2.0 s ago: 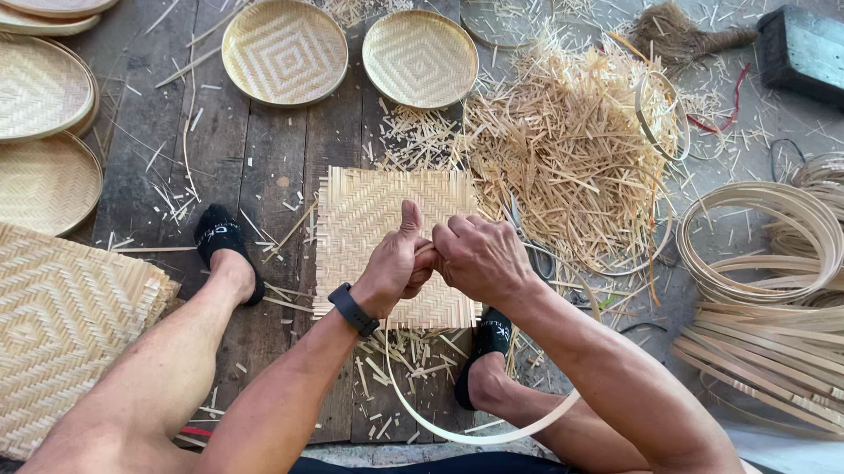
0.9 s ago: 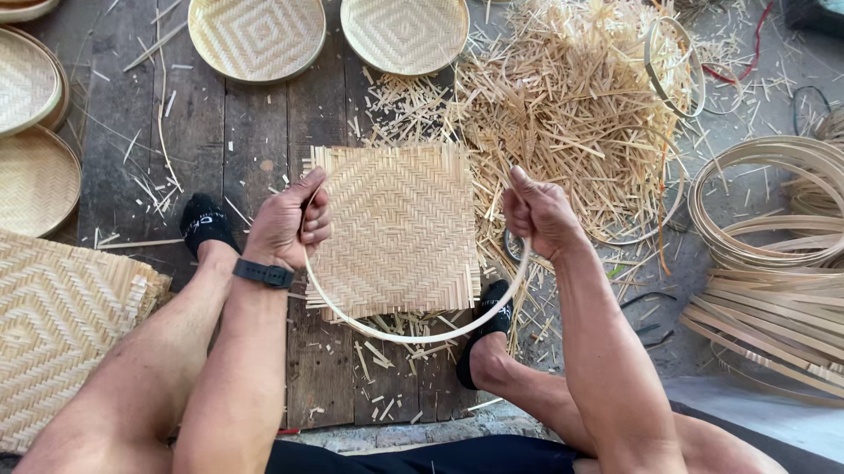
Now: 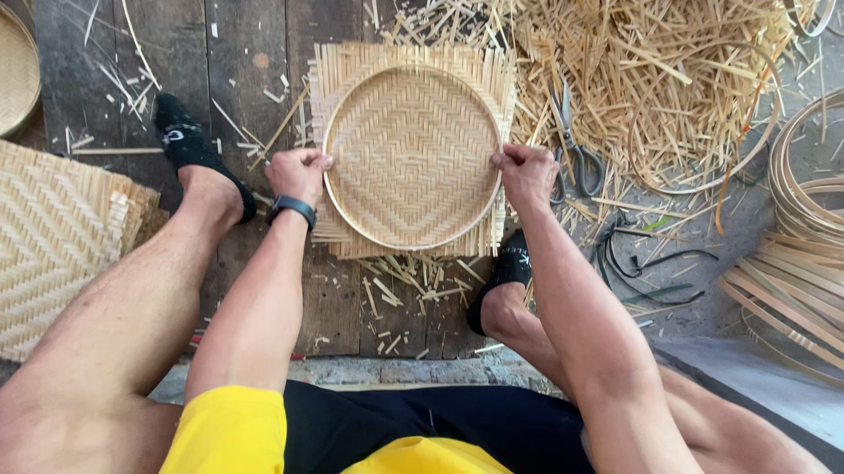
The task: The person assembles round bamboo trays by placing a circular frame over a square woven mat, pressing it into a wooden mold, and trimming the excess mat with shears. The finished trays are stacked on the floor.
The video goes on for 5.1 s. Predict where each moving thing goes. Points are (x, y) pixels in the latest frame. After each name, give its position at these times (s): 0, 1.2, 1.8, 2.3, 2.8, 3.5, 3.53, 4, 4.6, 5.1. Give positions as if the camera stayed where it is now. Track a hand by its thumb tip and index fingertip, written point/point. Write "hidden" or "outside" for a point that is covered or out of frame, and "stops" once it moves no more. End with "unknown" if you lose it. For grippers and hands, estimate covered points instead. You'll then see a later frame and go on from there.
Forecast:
thin bamboo hoop: (414, 158) (415, 163) (424, 172) (418, 182) (413, 184) (416, 173) (414, 172) (410, 164) (406, 171) (434, 182)
square woven bamboo mat: (413, 153) (413, 153) (422, 160) (419, 172) (415, 177) (421, 170) (419, 170) (413, 170) (411, 169) (438, 182)
left hand: (333, 153)/(323, 145) (340, 144)/(322, 116) (402, 84)/(421, 70) (415, 77)/(406, 108) (366, 85)/(357, 114) (361, 95)/(334, 72) (359, 105)/(329, 79) (329, 142)/(303, 126) (308, 132)/(322, 151) (363, 156)/(361, 150)
right hand: (496, 155)/(505, 145) (492, 158)/(508, 139) (391, 240)/(381, 187) (452, 75)/(453, 83) (477, 97)/(475, 118) (373, 248)/(364, 213) (375, 248)/(367, 210) (535, 151)/(537, 131) (515, 139)/(482, 153) (525, 162)/(505, 160)

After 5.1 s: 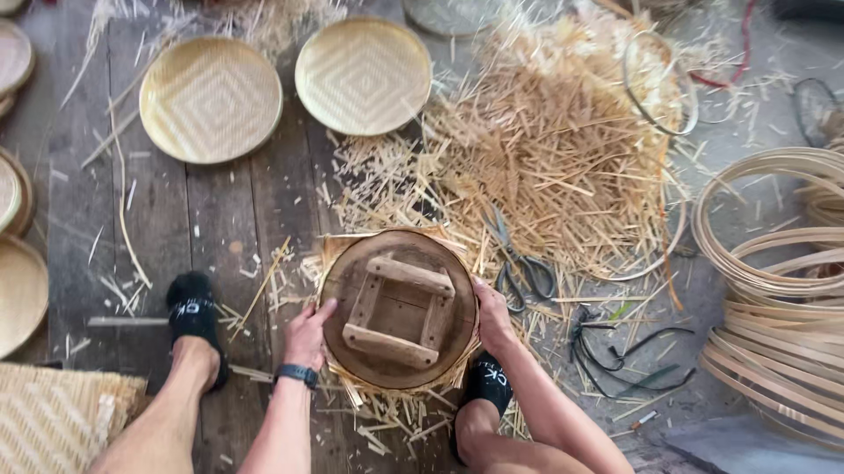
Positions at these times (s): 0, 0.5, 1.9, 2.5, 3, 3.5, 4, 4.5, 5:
metal shears: (516, 263) (516, 263) (516, 263) (516, 263) (516, 263) (509, 255) (525, 304) (486, 327) (488, 309)
left hand: (331, 301)/(331, 294) (386, 336)/(347, 310) (354, 364)/(326, 372) (383, 382)/(380, 386) (377, 370)/(376, 375) (339, 321)/(323, 340) (333, 329)/(290, 324) (439, 303)/(372, 271) (443, 297)/(375, 273)
right hand: (475, 278)/(459, 278) (403, 304)/(386, 266) (464, 297)/(482, 280) (452, 337)/(462, 340) (452, 325)/(459, 327) (511, 289)/(533, 263) (507, 319)/(532, 318) (484, 342)/(509, 339) (492, 320)/(516, 318)

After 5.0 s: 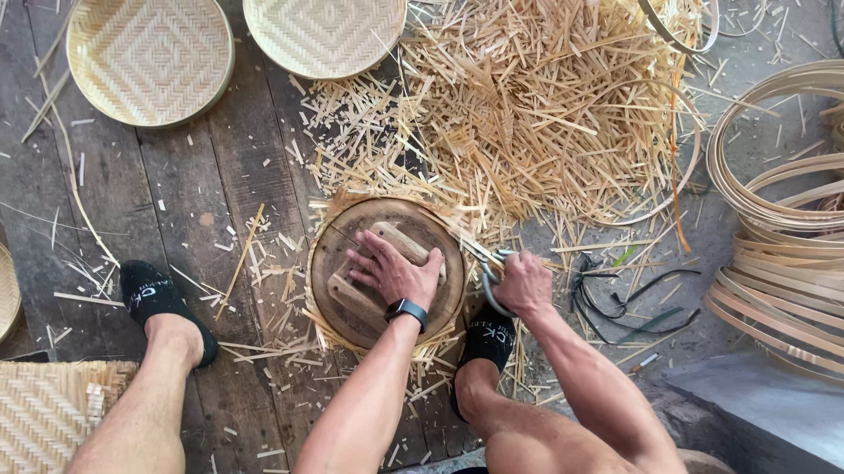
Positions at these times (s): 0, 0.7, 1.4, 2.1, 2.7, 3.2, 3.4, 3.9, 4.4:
thin bamboo hoop: (388, 274) (389, 277) (386, 283) (380, 284) (382, 284) (380, 285) (378, 288) (380, 290) (376, 294)
square woven bamboo mat: (388, 274) (386, 277) (384, 283) (377, 284) (379, 284) (378, 283) (378, 286) (380, 289) (376, 294)
round wooden mold: (388, 274) (389, 277) (386, 283) (380, 284) (382, 284) (380, 285) (378, 288) (380, 290) (376, 294)
metal shears: (485, 261) (463, 234) (475, 238) (473, 241) (464, 238) (449, 238) (476, 242) (471, 242) (444, 234)
left hand: (437, 252)/(361, 231) (442, 277)/(378, 230) (434, 312)/(405, 239) (407, 334)/(412, 263) (429, 281)/(380, 254) (425, 297)/(387, 258) (417, 313)/(393, 264) (405, 331)/(401, 275) (388, 345)/(406, 288)
right hand: (491, 271)/(515, 268) (478, 253)/(500, 241) (483, 251)/(504, 235) (490, 250)/(501, 242) (473, 257)/(494, 235) (467, 249)/(488, 238) (481, 247)/(505, 245) (476, 249)/(498, 231) (467, 251)/(474, 223)

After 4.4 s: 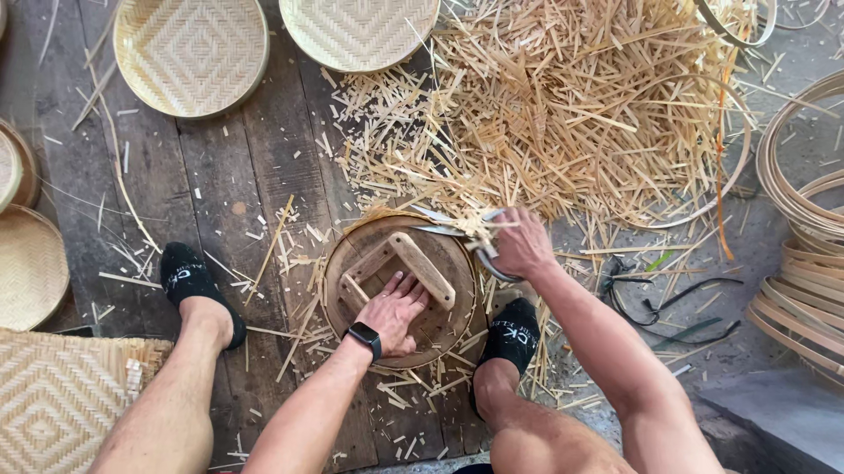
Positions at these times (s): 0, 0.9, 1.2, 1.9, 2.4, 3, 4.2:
metal shears: (471, 232) (478, 233) (491, 233) (456, 219) (460, 216) (480, 216) (533, 213)
left hand: (409, 341)/(429, 285) (438, 310)/(421, 244) (426, 321)/(434, 255) (399, 325)/(440, 278) (455, 294)/(413, 252) (440, 324)/(421, 268) (426, 221)/(416, 220)
right hand: (493, 249)/(502, 221) (489, 242)/(506, 227) (504, 237)/(521, 230) (475, 237)/(494, 208) (483, 229)/(499, 212) (491, 235)/(513, 235) (464, 289)/(474, 288)

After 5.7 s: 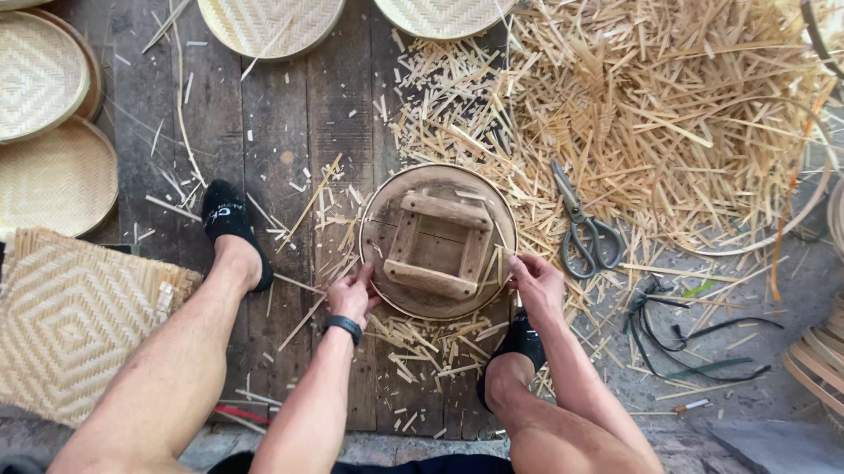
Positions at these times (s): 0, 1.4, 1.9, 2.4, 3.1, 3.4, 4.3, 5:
thin bamboo hoop: (438, 242) (345, 163) outside stops
square woven bamboo mat: hidden (345, 163) outside stops
round wooden mold: (438, 242) (514, 286) (528, 277) (443, 228) (427, 246) (427, 246) hidden hidden
round woven bamboo tray: (446, 9) (446, 9) (446, 9) (446, 9) outside (460, 58) (429, 236) (427, 249)
left hand: (370, 271)/(369, 276) (263, 193)/(287, 180) (299, 71)/(293, 84) (259, 206)/(248, 179) (433, 30)/(442, 35) (329, 65)/(341, 51) (362, 205)/(356, 209) (371, 225)/(350, 217)
right hand: (511, 260)/(514, 257) (559, 297)/(548, 274) (581, 292)/(564, 272) (502, 251)/(474, 251) (509, 354)/(495, 348) (554, 274)/(549, 248) (495, 223)/(519, 209) (497, 216)/(508, 225)

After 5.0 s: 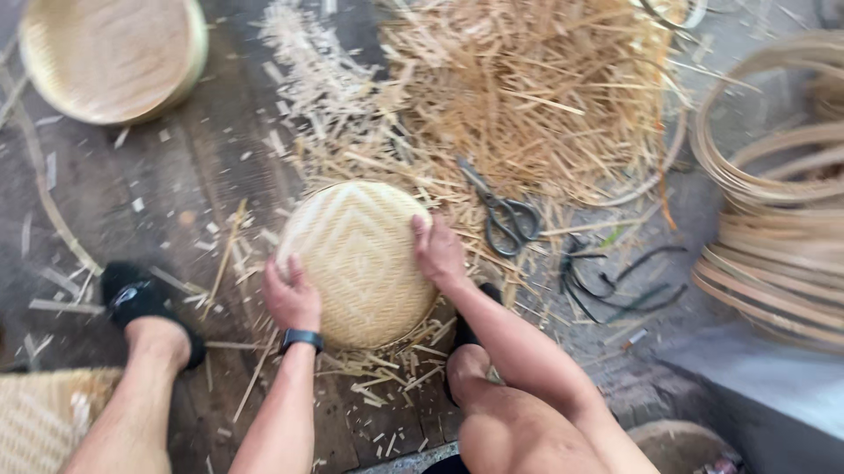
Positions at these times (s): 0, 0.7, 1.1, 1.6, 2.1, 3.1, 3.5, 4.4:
round woven bamboo tray: (357, 263) (337, 279) (360, 262) stops
thin bamboo hoop: (613, 134) (611, 138) (735, 152) (380, 226) (372, 266) (356, 254) stops
left hand: (295, 256)/(272, 253) (275, 269)/(243, 282) (402, 256)/(386, 217) (199, 233)/(240, 231) (204, 230)/(229, 265) (286, 252)/(274, 239) (288, 256)/(282, 252) (292, 255)/(290, 254)
right hand: (415, 214)/(429, 219) (566, 214)/(575, 194) (563, 215)/(564, 199) (559, 94)/(523, 106) (504, 114)/(494, 159) (444, 224)/(448, 210) (444, 225)/(449, 215) (442, 226)/(444, 216)

